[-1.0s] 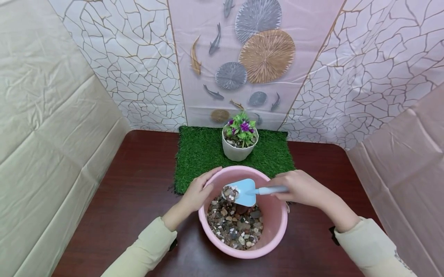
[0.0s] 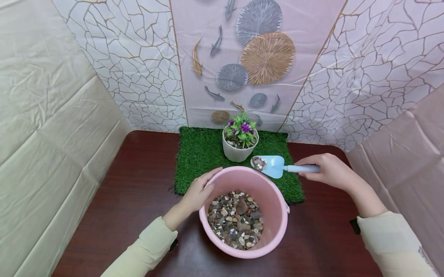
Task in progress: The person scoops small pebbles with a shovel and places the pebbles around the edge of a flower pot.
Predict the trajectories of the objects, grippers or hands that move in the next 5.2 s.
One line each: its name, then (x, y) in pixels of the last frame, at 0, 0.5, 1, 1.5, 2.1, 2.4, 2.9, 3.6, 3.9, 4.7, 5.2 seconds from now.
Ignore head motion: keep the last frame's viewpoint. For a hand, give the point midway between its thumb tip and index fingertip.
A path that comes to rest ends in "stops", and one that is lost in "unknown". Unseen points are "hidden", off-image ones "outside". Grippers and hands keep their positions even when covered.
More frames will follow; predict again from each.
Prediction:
light blue garden shovel: (280, 167) (284, 153) (280, 148) (277, 145) (273, 140) (270, 135) (263, 132) (263, 130) (265, 132) (265, 129) (272, 130)
scoop of small pebbles: (259, 163) (266, 147) (264, 143) (262, 141) (259, 136) (258, 133) hidden hidden hidden hidden hidden
right hand: (301, 170) (303, 157) (298, 151) (293, 149) (287, 143) (283, 138) (275, 133) (275, 132) (278, 134) (279, 131) (287, 133)

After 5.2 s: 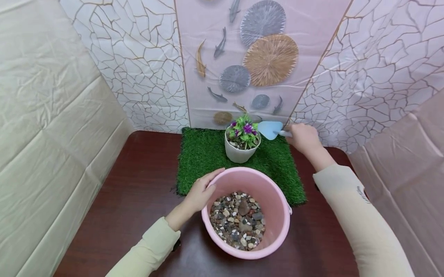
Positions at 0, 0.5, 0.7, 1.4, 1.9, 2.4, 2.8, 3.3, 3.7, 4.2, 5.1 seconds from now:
light blue garden shovel: (275, 131) (292, 141) (289, 145) (258, 191) (249, 212) (241, 216) (235, 212) (235, 207) (236, 209) (242, 208) (269, 186)
scoop of small pebbles: hidden hidden hidden hidden hidden hidden (216, 212) (216, 207) (215, 209) (218, 208) (245, 180)
right hand: (289, 134) (311, 146) (311, 153) (283, 193) (271, 214) (262, 215) (253, 213) (253, 208) (257, 208) (263, 207) (293, 189)

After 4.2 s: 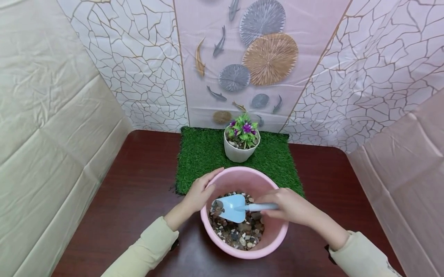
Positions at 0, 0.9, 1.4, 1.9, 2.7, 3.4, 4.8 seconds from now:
light blue garden shovel: (241, 208) (268, 185) (282, 169) (285, 152) (280, 141) (270, 136) (261, 127)
scoop of small pebbles: (217, 208) (244, 180) (259, 161) (265, 145) (263, 136) hidden hidden
right hand: (262, 207) (292, 189) (304, 174) (304, 156) (296, 145) (284, 140) (270, 132)

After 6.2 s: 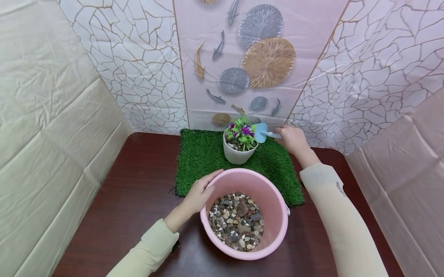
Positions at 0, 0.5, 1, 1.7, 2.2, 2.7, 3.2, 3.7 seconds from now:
light blue garden shovel: (264, 133) (269, 136) (273, 140) (279, 149) (285, 164) (289, 176) (284, 184) hidden
right hand: (278, 136) (284, 141) (290, 146) (291, 159) (294, 174) (296, 187) (292, 196) unknown

